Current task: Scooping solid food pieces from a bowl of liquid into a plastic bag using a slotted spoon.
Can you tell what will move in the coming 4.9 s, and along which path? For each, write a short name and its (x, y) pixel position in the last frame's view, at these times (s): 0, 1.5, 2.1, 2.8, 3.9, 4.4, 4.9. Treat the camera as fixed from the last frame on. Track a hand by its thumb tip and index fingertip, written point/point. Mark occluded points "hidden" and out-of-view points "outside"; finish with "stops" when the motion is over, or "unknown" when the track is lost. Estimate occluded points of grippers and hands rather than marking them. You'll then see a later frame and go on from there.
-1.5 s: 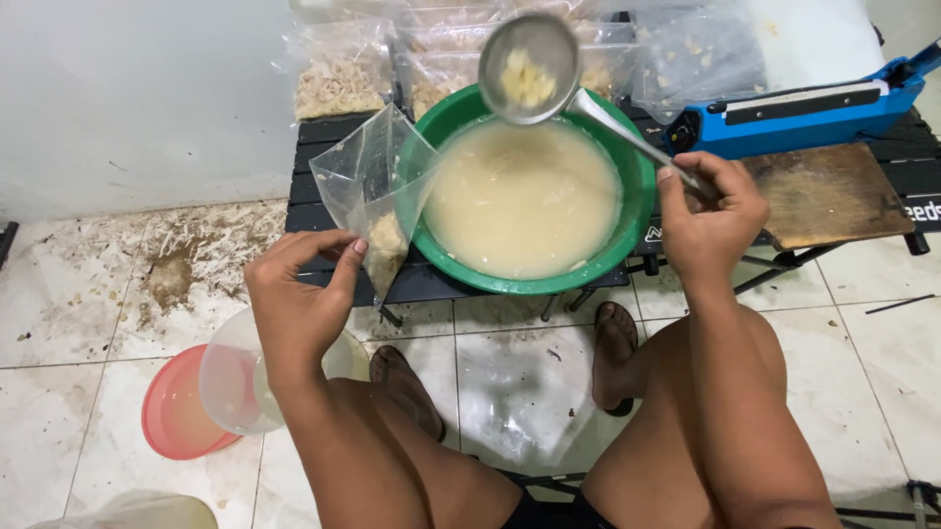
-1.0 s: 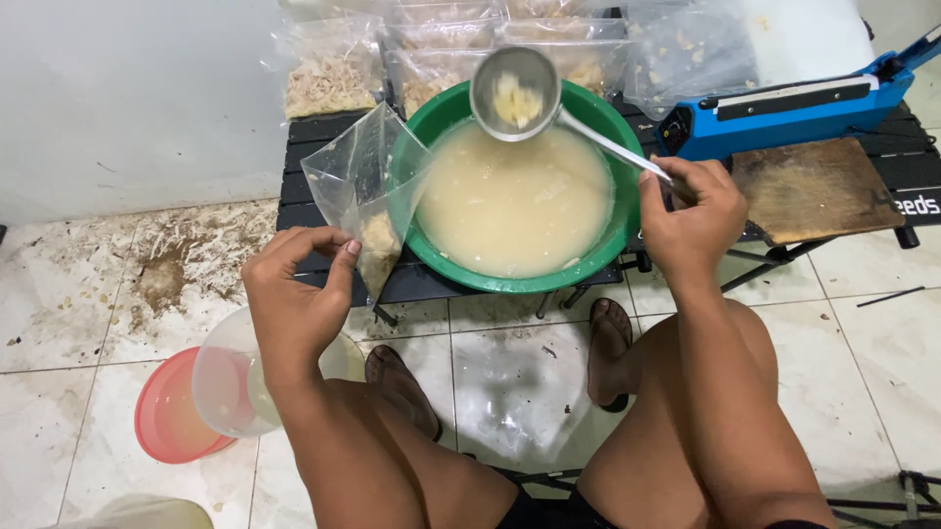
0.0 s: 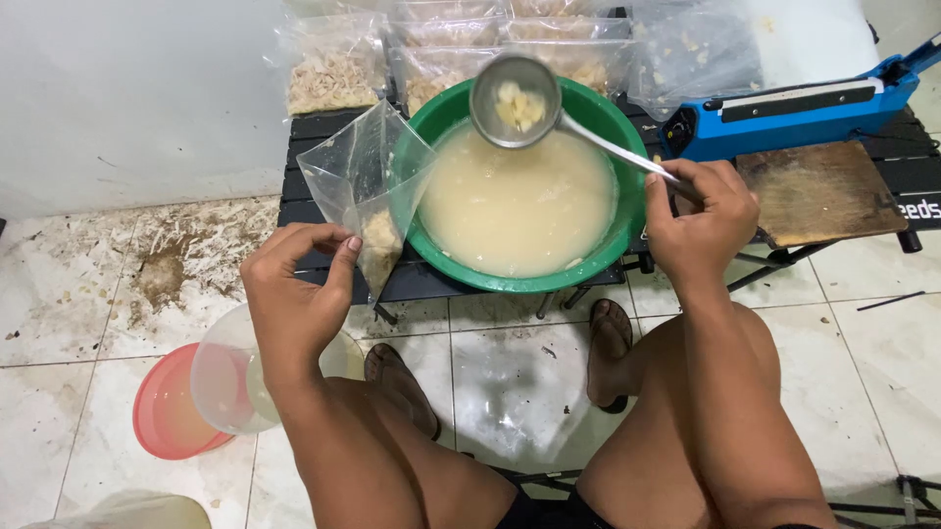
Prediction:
metal mesh strainer spoon: (516, 101) (508, 84) (471, 64) (349, 159) (348, 152) (440, 62) (345, 155)
open clear plastic bag with food pieces: (368, 193) (367, 194) (365, 195) (352, 198) (359, 198) (347, 204) (339, 214)
left hand: (352, 236)/(352, 239) (348, 249)/(348, 238) (352, 247)/(347, 235) (337, 241)/(332, 233) (340, 242)/(335, 237) (323, 239)/(320, 232) (297, 229)/(286, 225)
right hand: (657, 172)/(661, 162) (651, 175)/(659, 169) (637, 186)/(641, 175) (547, 114)/(540, 139) (556, 137)/(544, 141) (644, 130)/(653, 116) (567, 125)/(569, 120)

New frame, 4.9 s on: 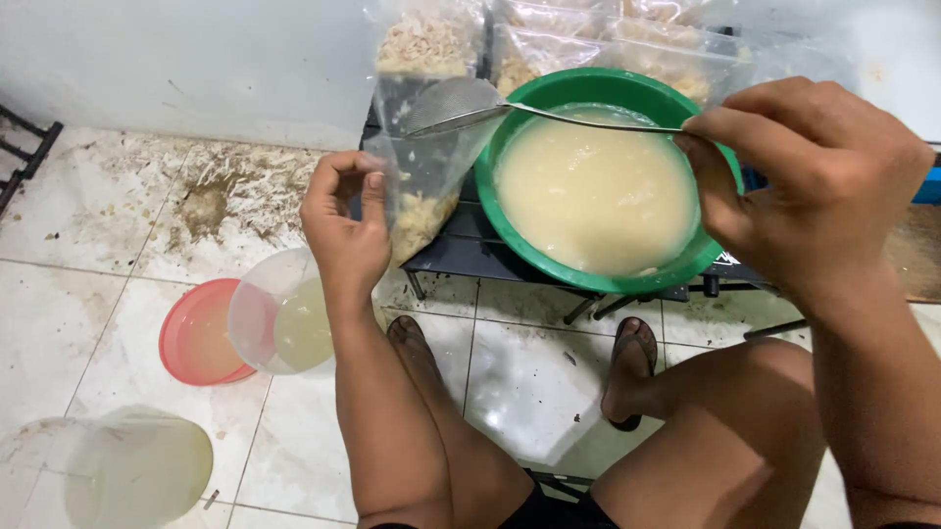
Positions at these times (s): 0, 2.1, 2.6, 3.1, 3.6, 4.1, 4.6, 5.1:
metal mesh strainer spoon: (456, 110) (381, 169) (387, 189) (400, 179) (366, 179) (388, 170) (430, 120) (488, 66)
open clear plastic bag with food pieces: (428, 169) (385, 164) (380, 164) (390, 160) (390, 162) (385, 139) (399, 135) (409, 149)
left hand: (384, 175)/(376, 169) (311, 136)/(326, 117) (300, 132)/(309, 111) (318, 134)/(325, 124) (328, 144)/(321, 125) (324, 149)/(325, 145) (327, 153)/(326, 146) (332, 153)/(341, 150)
right hand: (695, 126)/(703, 121) (537, 74)/(527, 76) (510, 77)/(499, 68) (525, 66)/(521, 51) (483, 82)/(477, 79) (525, 80)/(528, 87) (635, 39)/(631, 36) (736, 30)/(741, 10)

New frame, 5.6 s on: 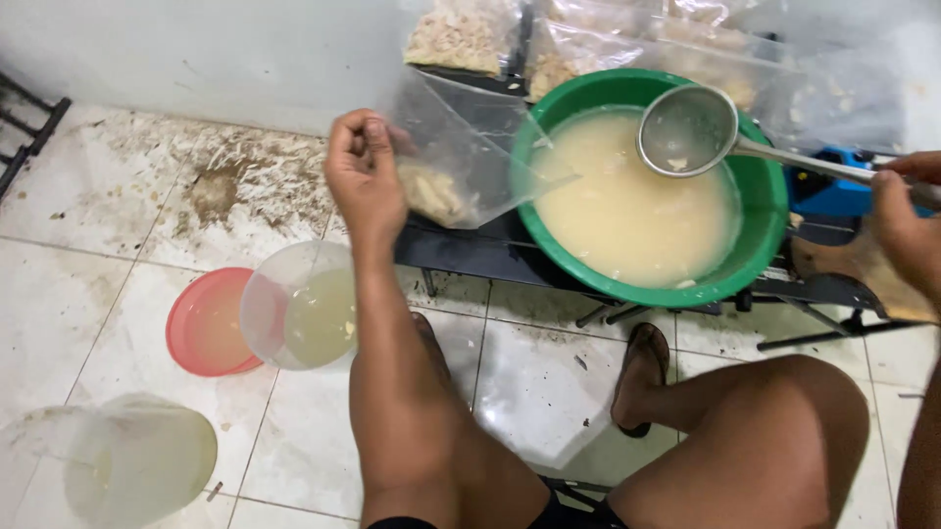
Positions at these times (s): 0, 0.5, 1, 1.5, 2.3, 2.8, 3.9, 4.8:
metal mesh strainer spoon: (687, 131) (700, 131) (656, 111) (593, 154) (611, 237) (632, 203) (620, 204) (630, 196)
open clear plastic bag with food pieces: (463, 151) (457, 169) (489, 153) (491, 153) (492, 147) (489, 145) (493, 145) (527, 145)
left hand: (380, 123)/(384, 121) (419, 107)/(426, 107) (466, 90)/(471, 94) (469, 88)/(474, 92) (471, 90)/(476, 95) (464, 85)/(469, 85) (460, 84)/(466, 72) (506, 143)/(509, 74)
right hand: (888, 173)/(889, 175) (855, 187)/(843, 200) (786, 169)/(785, 160) (749, 197)/(749, 195) (801, 272)/(805, 272) (798, 269)/(806, 259) (773, 271)/(784, 260) (783, 264)/(794, 252)

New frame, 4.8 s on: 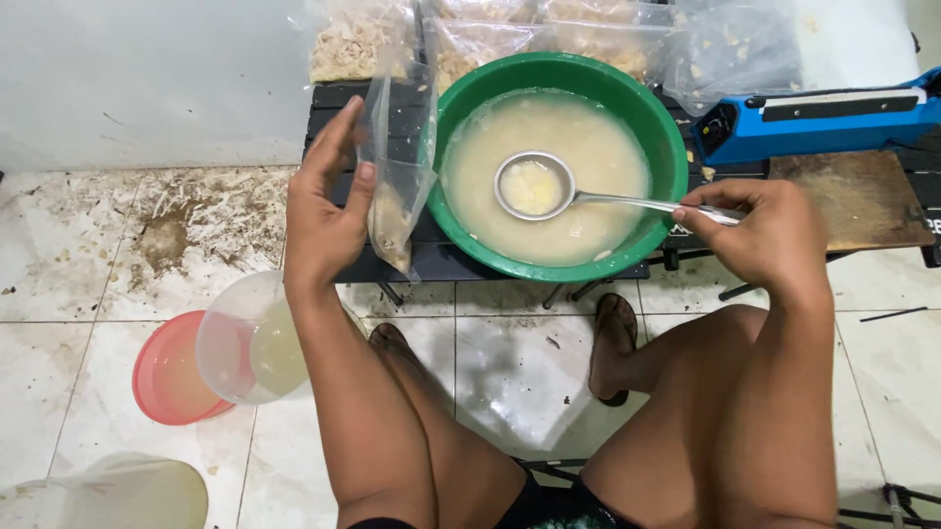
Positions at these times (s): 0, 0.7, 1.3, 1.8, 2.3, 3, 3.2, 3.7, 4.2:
metal mesh strainer spoon: (534, 185) (523, 185) (524, 181) (520, 182) (519, 184) (515, 181) (519, 178) (546, 142) (595, 129)
left hand: (377, 167)/(356, 105) (341, 162)/(359, 134) (342, 167)/(355, 139) (336, 161)/(349, 143) (338, 166)/(353, 140) stops
right hand: (684, 218)/(693, 205) (659, 231)/(673, 217) (659, 227)/(675, 211) (655, 224)/(667, 216) (654, 228)/(666, 212) (658, 224)/(672, 212) (665, 224)/(676, 209) (682, 210)/(694, 200) (713, 209)/(725, 198)

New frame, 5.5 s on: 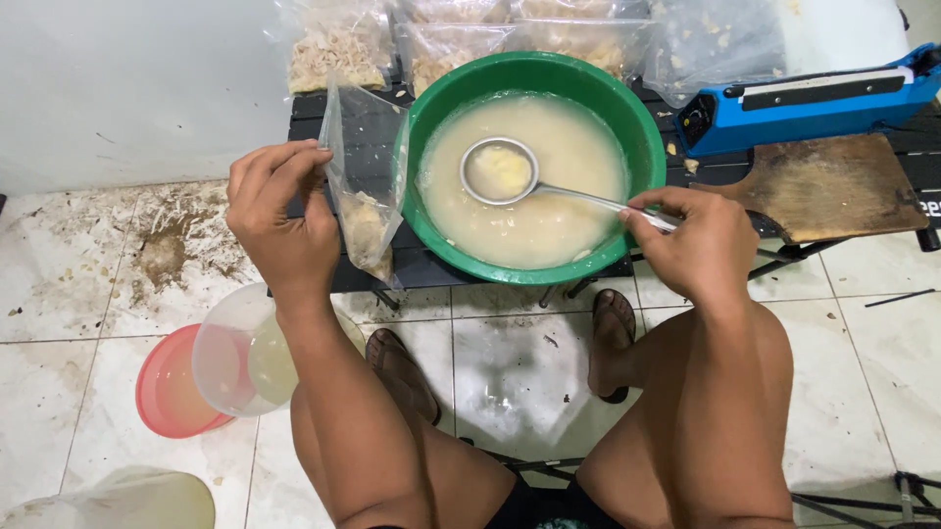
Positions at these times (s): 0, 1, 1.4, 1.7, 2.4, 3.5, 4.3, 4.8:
metal mesh strainer spoon: (498, 170) (477, 189) (473, 194) (479, 190) (506, 99) (528, 60) (533, 55) (534, 85)
left hand: (313, 151)/(333, 154) (311, 152)/(331, 155) (310, 151)/(330, 154) (312, 152)/(330, 156) (313, 176)/(323, 152) (305, 180)/(317, 151) (298, 162)/(308, 143) (301, 166)/(308, 147)
right hand: (638, 222)/(638, 208) (623, 233)/(623, 219) (622, 236)/(620, 223) (626, 233)/(625, 219) (655, 189)/(668, 172) (663, 179)/(677, 160) (669, 186)/(685, 170) (675, 196)/(691, 180)

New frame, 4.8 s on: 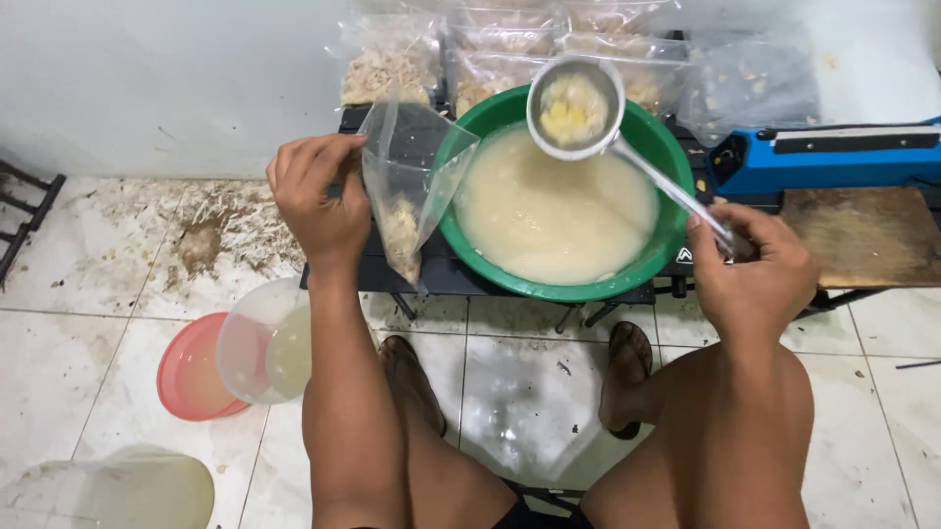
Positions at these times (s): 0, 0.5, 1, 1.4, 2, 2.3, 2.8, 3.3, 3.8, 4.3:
metal mesh strainer spoon: (575, 107) (575, 134) (570, 113) (578, 111) (586, 66) (571, 57) (580, 78) (569, 124) (579, 118) (561, 111)
left hand: (353, 159)/(363, 143) (339, 149)/(345, 134) (349, 149)/(354, 136) (350, 151)/(356, 135) (345, 140)/(355, 135) (348, 139)/(358, 141) (363, 140)/(375, 139) (359, 154)/(362, 138) (363, 158)/(368, 142) (366, 163)/(375, 143)
right hand: (702, 224)/(720, 209) (698, 232)/(718, 214) (694, 223)/(710, 213) (701, 222)/(716, 212) (689, 214)/(703, 207) (666, 212)/(674, 210) (687, 216)/(700, 208) (687, 230)/(697, 225) (697, 226)/(711, 219) (690, 220)/(700, 212)

